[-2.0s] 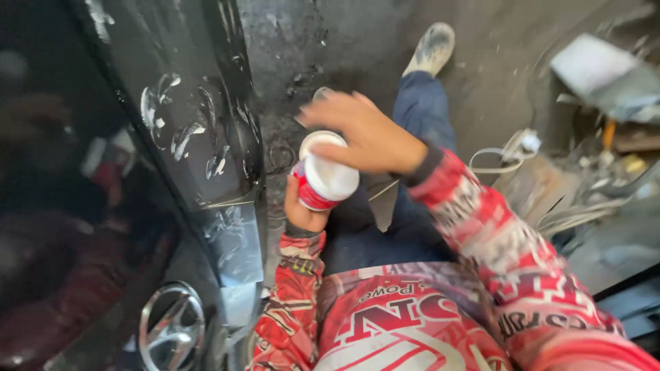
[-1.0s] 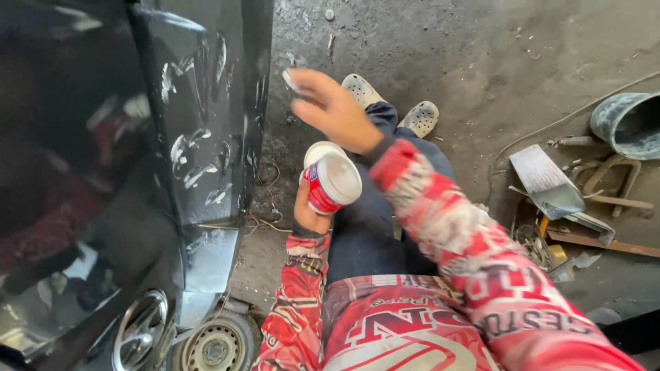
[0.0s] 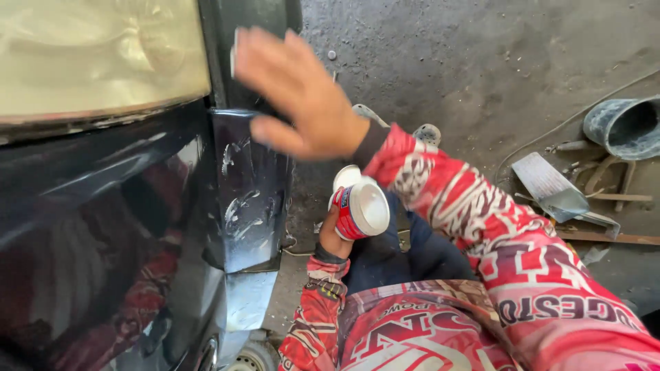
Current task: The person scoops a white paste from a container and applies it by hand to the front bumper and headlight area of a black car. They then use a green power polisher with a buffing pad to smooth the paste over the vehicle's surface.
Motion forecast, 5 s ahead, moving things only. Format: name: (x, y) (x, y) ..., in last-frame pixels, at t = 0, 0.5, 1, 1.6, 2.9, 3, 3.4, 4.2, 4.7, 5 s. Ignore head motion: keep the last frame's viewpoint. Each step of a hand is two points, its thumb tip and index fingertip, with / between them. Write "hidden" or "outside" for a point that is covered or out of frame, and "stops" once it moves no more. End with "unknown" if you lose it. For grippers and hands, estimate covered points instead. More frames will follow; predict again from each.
red and white paste tub: (360, 211) (367, 200) (419, 147) (499, 6) (400, 81) (404, 96) (392, 47) outside outside outside
white round tub lid: (346, 176) (359, 163) (398, 108) outside hidden hidden hidden hidden hidden hidden
left hand: (333, 206)/(345, 188) (340, 192)/(351, 176) (381, 144)/(394, 122) (453, 16)/outside (360, 87)/(368, 68) (357, 85)/(366, 70) (358, 36)/(368, 24) outside outside outside
right hand: (256, 135)/(244, 65) outside unknown

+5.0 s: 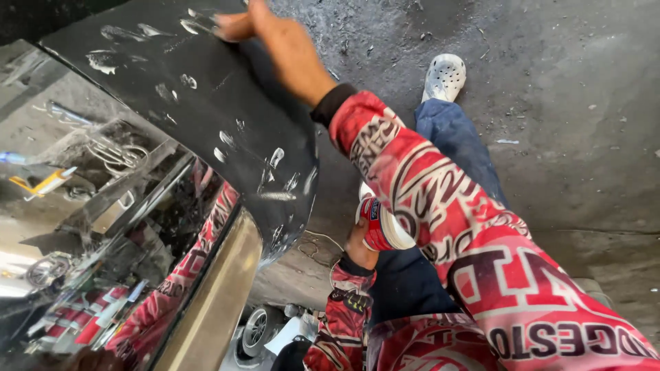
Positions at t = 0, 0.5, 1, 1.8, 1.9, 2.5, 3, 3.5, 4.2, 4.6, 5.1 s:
red and white paste tub: (384, 225) (386, 218) (384, 195) (379, 213) (369, 231) (368, 230) (359, 227) (343, 232) (381, 222) (366, 221) (328, 235)
white round tub lid: hidden (375, 180) (384, 153) (365, 181) hidden hidden hidden (366, 187) (391, 191) (371, 193) (327, 209)
left hand: (360, 220)/(372, 199) (358, 214)/(367, 192) (343, 195)/(375, 168) (356, 214)/(363, 192) (355, 220)/(362, 202) (361, 228)/(366, 208) (342, 223)/(354, 205) (333, 209)/(348, 195) (369, 219)/(372, 195) (354, 221)/(355, 200) (314, 234)/(319, 218)
right hand: (252, 11)/(222, 17) (276, 49)/(263, 41) (407, 235)/(391, 200) (341, 123)/(327, 99) (324, 138)/(310, 106) (299, 87)/(270, 61) (330, 127)/(322, 115) (351, 178)/(343, 156) (389, 259)/(380, 230) (380, 251)/(367, 224) (349, 142)/(329, 128)

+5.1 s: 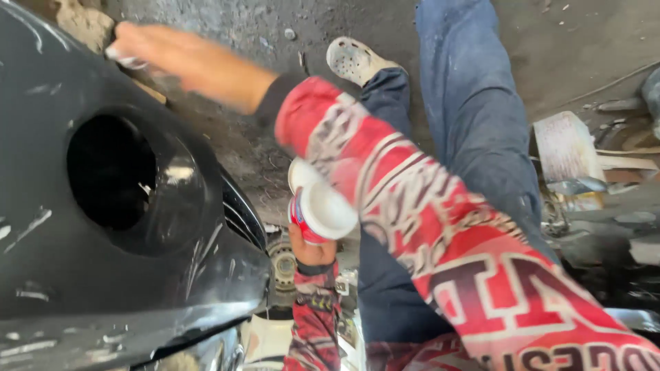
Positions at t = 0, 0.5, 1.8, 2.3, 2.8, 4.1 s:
red and white paste tub: (322, 213) (299, 229) (324, 315) (356, 322) outside outside
white round tub lid: (302, 173) (305, 181) (291, 283) (319, 292) (320, 367) outside
left hand: (288, 225)/(301, 191) (279, 234)/(289, 208) (291, 330)/(295, 284) (333, 341)/(334, 295) outside/(330, 363) outside
right hand: (146, 46)/(127, 44) (218, 184)/(202, 174) outside outside outside outside

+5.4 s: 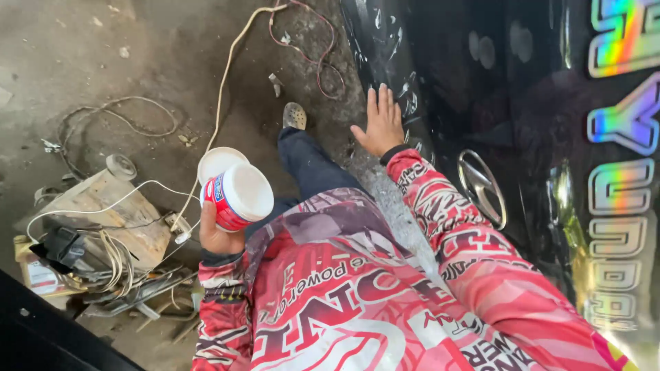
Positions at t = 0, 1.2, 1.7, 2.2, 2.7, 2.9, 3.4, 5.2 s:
red and white paste tub: (238, 197) outside outside outside outside hidden hidden hidden
white round tub lid: (222, 164) outside outside outside hidden hidden hidden hidden
left hand: (205, 202)/(221, 175) outside outside outside unknown
right hand: (352, 128)/(373, 89) outside outside outside unknown

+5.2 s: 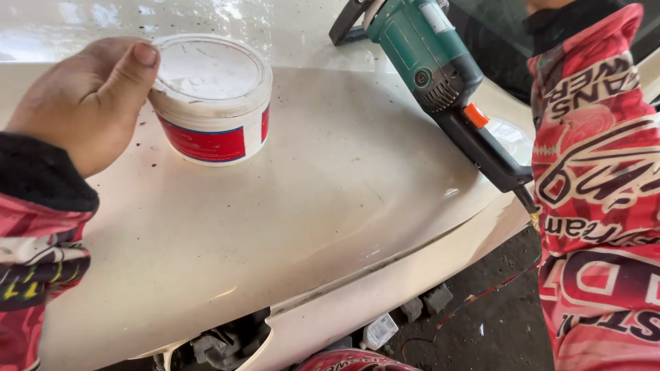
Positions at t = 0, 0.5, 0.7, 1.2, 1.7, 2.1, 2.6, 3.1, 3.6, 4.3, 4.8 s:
red and white paste tub: (211, 108) (193, 99) (193, 99) hidden hidden hidden hidden hidden hidden hidden hidden
white round tub lid: (208, 68) (191, 60) (191, 60) hidden hidden hidden hidden hidden hidden hidden hidden
green power polisher with buffing pad: (425, 57) (498, 114) (540, 147) outside outside outside outside outside outside outside outside

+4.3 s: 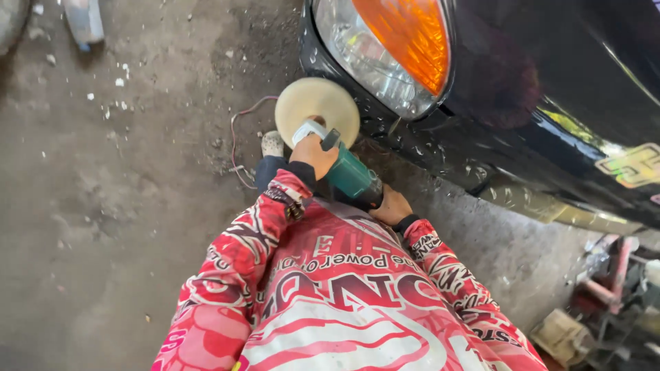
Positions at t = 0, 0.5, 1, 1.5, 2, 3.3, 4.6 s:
green power polisher with buffing pad: (341, 165) (376, 165) (346, 140) (381, 178) (346, 166) (329, 151) (333, 143)
left hand: (335, 148)/(328, 145) (365, 153)/(355, 156) (336, 125)/(324, 126) (374, 176)/(363, 167) (335, 155)/(328, 153) (311, 134)/(304, 133) (316, 128)/(308, 128)
right hand: (370, 210)/(378, 191) (399, 199)/(408, 172) (380, 174)/(385, 150) (409, 215)/(416, 193) (381, 202)/(386, 176) (364, 187)/(372, 145) (380, 173)/(380, 132)

